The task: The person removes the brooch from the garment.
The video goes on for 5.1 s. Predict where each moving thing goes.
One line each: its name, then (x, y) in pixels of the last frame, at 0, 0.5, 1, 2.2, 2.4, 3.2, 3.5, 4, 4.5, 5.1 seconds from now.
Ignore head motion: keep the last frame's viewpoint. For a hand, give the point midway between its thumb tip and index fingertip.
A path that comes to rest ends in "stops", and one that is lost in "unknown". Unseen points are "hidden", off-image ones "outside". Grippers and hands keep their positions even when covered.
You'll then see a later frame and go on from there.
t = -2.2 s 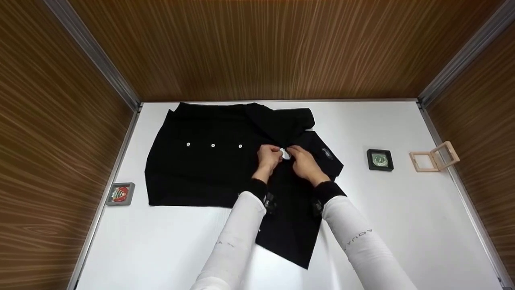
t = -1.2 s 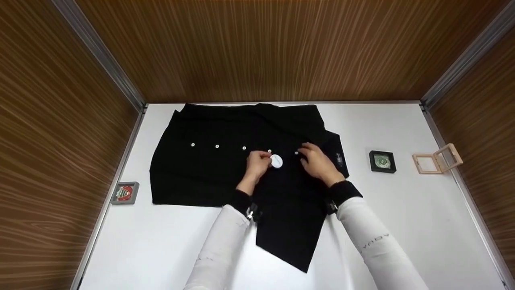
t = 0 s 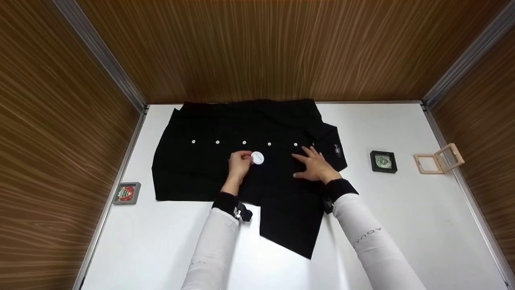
round purple and yellow brooch: (257, 158) (266, 156) (276, 158) (280, 159) (280, 159) (277, 158) (277, 158) (279, 159) (282, 159) (290, 165)
left hand: (257, 154) (265, 152) (275, 152) (280, 154) (280, 154) (277, 153) (275, 153) (277, 153) (281, 154) (282, 162)
right hand: (298, 163) (289, 156) (286, 155) (288, 155) (288, 155) (286, 152) (284, 157) (285, 160) (290, 155) (299, 161)

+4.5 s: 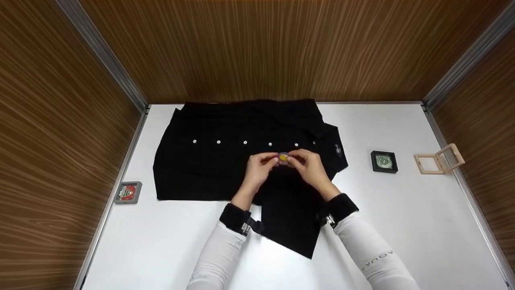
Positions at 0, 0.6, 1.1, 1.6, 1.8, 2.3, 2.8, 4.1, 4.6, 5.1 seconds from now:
round purple and yellow brooch: (283, 159) (291, 165) (320, 162) (351, 162) (367, 162) (424, 166) (431, 169) hidden (430, 163) (429, 163)
left hand: (282, 154) (283, 162) (277, 175) (268, 177) stops
right hand: (291, 155) (300, 161) (329, 159) (360, 161) (377, 161) (429, 166) (434, 166) unknown

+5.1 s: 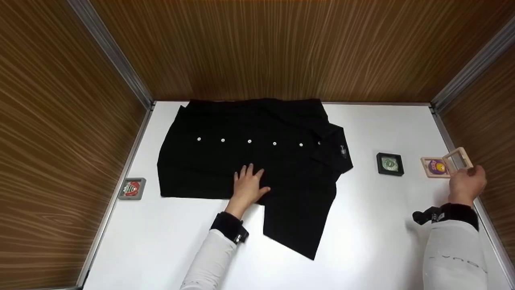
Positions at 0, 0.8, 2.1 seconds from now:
right hand: (474, 166) (456, 163) (429, 169)

